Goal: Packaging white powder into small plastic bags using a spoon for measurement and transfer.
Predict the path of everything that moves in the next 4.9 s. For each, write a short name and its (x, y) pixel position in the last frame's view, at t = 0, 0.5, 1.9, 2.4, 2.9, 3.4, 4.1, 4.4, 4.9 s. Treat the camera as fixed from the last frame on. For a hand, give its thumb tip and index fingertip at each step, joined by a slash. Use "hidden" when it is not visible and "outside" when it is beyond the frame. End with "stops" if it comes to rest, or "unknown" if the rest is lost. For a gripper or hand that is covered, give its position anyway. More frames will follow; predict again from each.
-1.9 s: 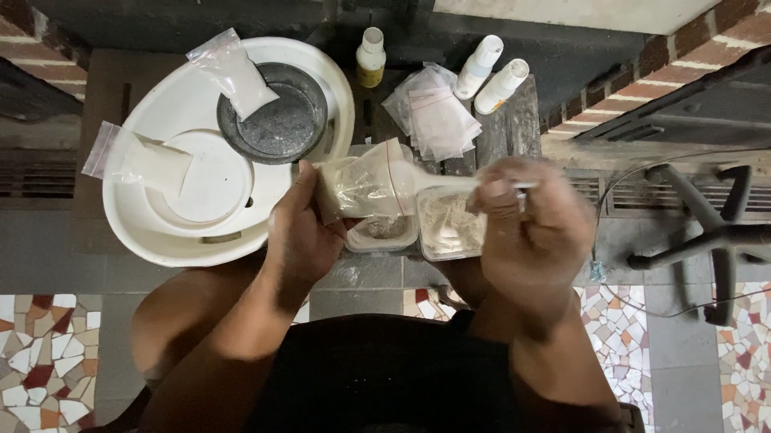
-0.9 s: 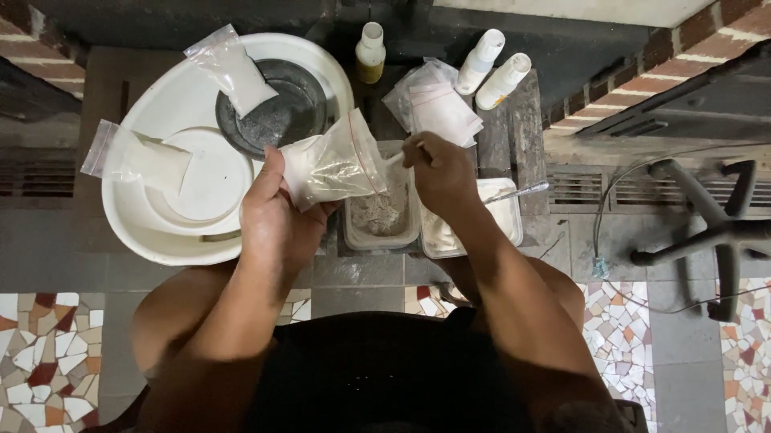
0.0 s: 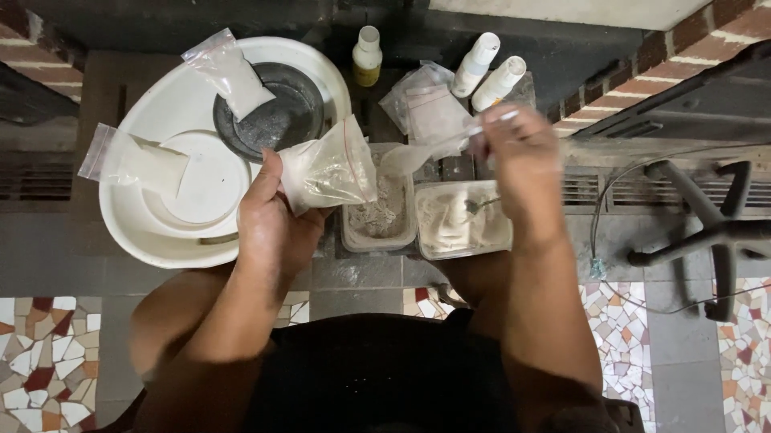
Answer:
clear zip bag of white powder: (328, 170) (338, 175) (320, 158) (325, 154) (323, 156) (335, 165) (348, 176) (352, 177) (335, 165)
white plastic spoon: (441, 143) (465, 148) (392, 173) (399, 171) (401, 168) (471, 135) (466, 143) (437, 180) (485, 149)
left hand: (263, 148)/(309, 145) (276, 151)/(319, 152) (262, 147)/(296, 141) (288, 146)/(296, 137) (283, 141)/(298, 133) (281, 143)/(309, 141) (290, 153)/(323, 150) (289, 156)/(332, 153) (278, 151)/(309, 141)
right hand: (493, 118)/(475, 124) (540, 110)/(525, 125) (416, 160)/(402, 160) (420, 149)/(412, 156) (420, 151)/(412, 156) (542, 106)/(528, 109) (534, 109)/(514, 137) (474, 173)/(465, 182) (546, 131)/(530, 150)

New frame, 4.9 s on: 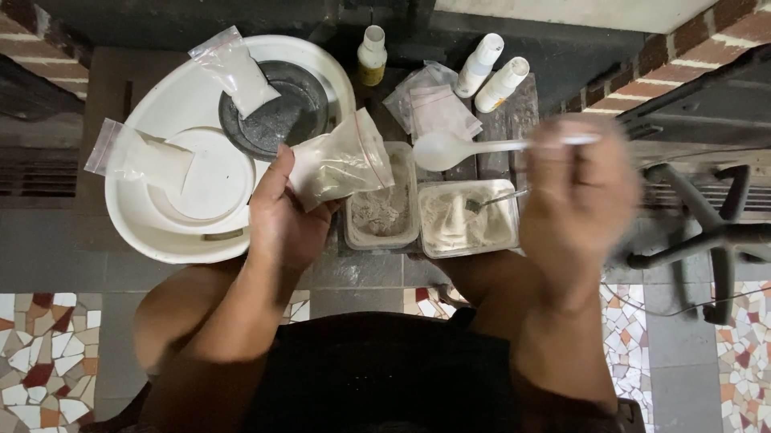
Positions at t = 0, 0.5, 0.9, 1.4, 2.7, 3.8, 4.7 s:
clear zip bag of white powder: (341, 162) (342, 161) (349, 165) (365, 165) (382, 186) (375, 178) (369, 172)
white plastic spoon: (492, 146) (405, 178) hidden hidden hidden hidden (424, 162)
left hand: (286, 147)/(315, 138) (282, 144)/(319, 144) (290, 165)/(323, 161) (292, 154)/(337, 150) (373, 190)/(376, 176) (314, 155)/(353, 162) (300, 151)/(333, 154)
right hand: (553, 128)/(536, 147) (415, 149)/(438, 144) (385, 177)/(393, 156) (402, 173)/(400, 167) (414, 168)/(426, 175) (402, 167)/(414, 161) (458, 141)/(444, 126)

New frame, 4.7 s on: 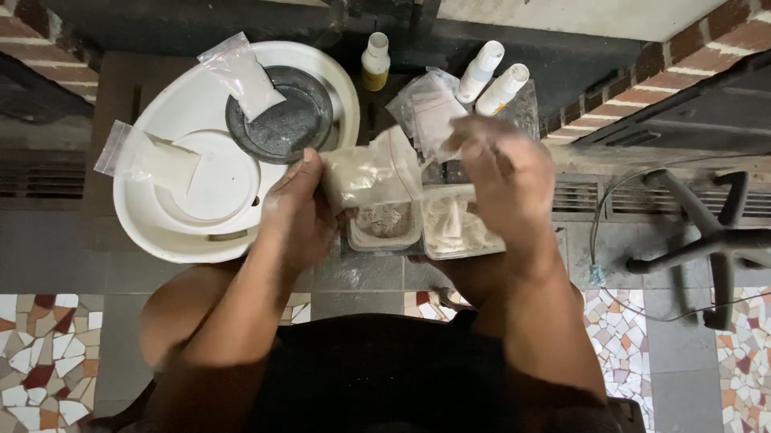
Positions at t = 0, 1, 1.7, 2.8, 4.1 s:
clear zip bag of white powder: (372, 172) (353, 157) (347, 152) (349, 164) (344, 172)
white plastic spoon: (428, 161) (408, 167) (406, 171) (409, 171) (418, 175)
left hand: (305, 151)/(337, 155) (285, 145)/(327, 147) (288, 153)/(317, 158) (288, 142)/(326, 150) (294, 147)/(325, 156)
right hand: (461, 141)/(446, 126) (414, 162)/(416, 161) (418, 169)/(419, 166) (422, 172)/(424, 172) (436, 171)/(426, 172)

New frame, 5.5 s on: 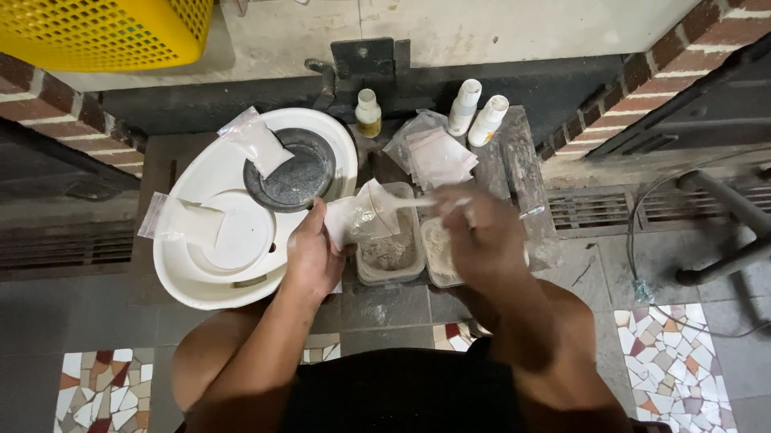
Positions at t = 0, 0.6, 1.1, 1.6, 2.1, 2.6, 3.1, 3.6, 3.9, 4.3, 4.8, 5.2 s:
clear zip bag of white powder: (360, 215) (344, 208) (333, 206) (337, 209) (346, 211) (358, 214) (348, 211) (325, 195) (326, 195) (329, 194) (334, 200) (334, 200)
white plastic spoon: (418, 202) (439, 187) (404, 200) (417, 192) (447, 179) (415, 194) (430, 189) (404, 200) (398, 203) (414, 191) (411, 196) (408, 199)
left hand: (318, 196)/(341, 203) (298, 200)/(324, 197) (283, 197)/(308, 203) (288, 194)/(314, 201) (302, 194)/(326, 198) (312, 205)/(333, 210) (304, 197)/(334, 202) (272, 190)/(310, 191) (274, 189)/(314, 192) (290, 193)/(312, 192) (291, 196)/(322, 190) (289, 197)/(319, 191)
right hand: (445, 198)/(437, 211) (507, 183)/(483, 191) (419, 196)/(414, 193) (442, 181)/(429, 182) (509, 158)/(490, 166) (461, 189)/(453, 207) (494, 183)/(475, 188) (418, 192)/(409, 192) (410, 198)/(408, 202) (431, 191)/(422, 187) (427, 191)/(420, 188) (422, 199)/(415, 189)

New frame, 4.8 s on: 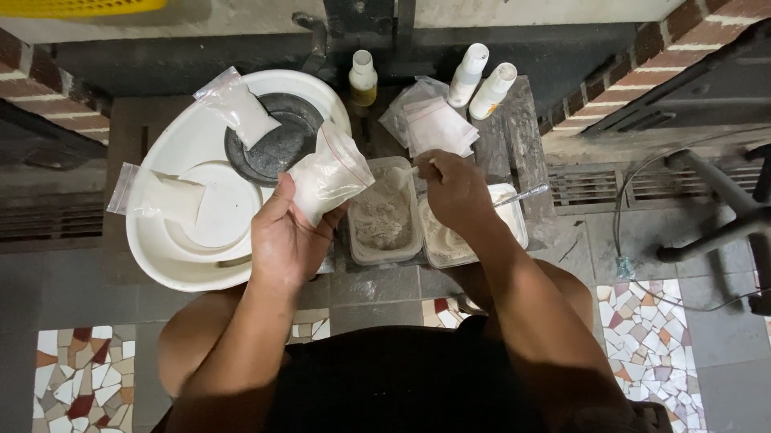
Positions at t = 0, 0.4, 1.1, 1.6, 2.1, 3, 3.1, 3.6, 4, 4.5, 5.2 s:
clear zip bag of white powder: (329, 174) (329, 175) (340, 183) (353, 193) (359, 195) (331, 181) stops
white plastic spoon: (411, 171) (408, 175) (459, 153) (457, 161) (414, 192) (418, 171) (404, 171) (414, 164) (410, 169) (410, 169) (421, 164)
left hand: (281, 169)/(316, 163) (279, 171)/(312, 164) (293, 170)/(324, 166) (305, 172)/(334, 170) (306, 176)/(345, 174) (270, 167)/(315, 162) (270, 168)/(317, 163) stops
right hand: (428, 166)/(420, 163) (423, 174)/(415, 163) (526, 132)/(499, 135) (526, 141)/(505, 148) (460, 191)/(434, 191) (454, 155)/(442, 161) (427, 174)/(408, 165) (432, 159)/(422, 154) (428, 163)/(416, 166) (425, 162)/(422, 176) (449, 150)/(433, 151)

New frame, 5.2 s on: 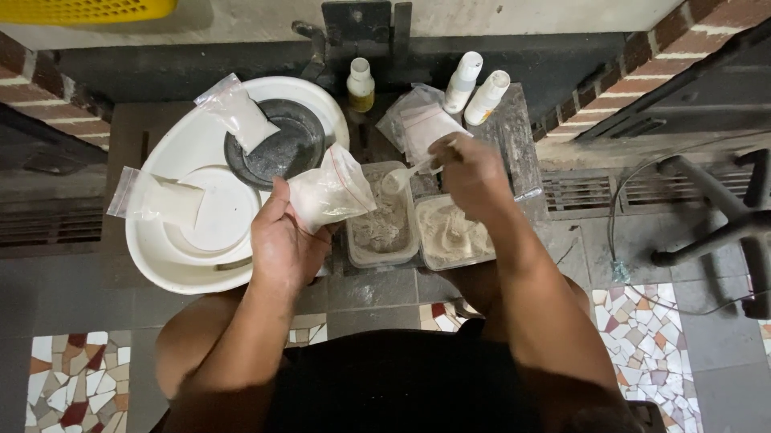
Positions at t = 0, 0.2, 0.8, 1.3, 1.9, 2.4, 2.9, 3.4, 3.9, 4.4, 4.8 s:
clear zip bag of white powder: (330, 190) (334, 191) (347, 198) (353, 201) (352, 202) (340, 195) (336, 194) stops
white plastic spoon: (417, 168) (437, 155) (446, 154) (428, 179) (426, 187) (464, 145) (386, 187) (395, 184) (396, 182) stops
left hand: (273, 174)/(316, 172) (276, 172)/(321, 172) (290, 176)/(334, 179) (301, 176)/(338, 180) (301, 179)/(340, 176) (282, 175)/(321, 175) (275, 177)/(320, 173) stops
right hand: (444, 155)/(428, 156) (483, 130)/(465, 148) (503, 124)/(479, 136) (469, 168)/(448, 178) (482, 183)/(511, 171) (527, 136)/(503, 142) (397, 182)/(391, 182) (405, 170)/(400, 172) (404, 169)/(400, 169) (411, 169)/(408, 169) (408, 170)/(406, 158)

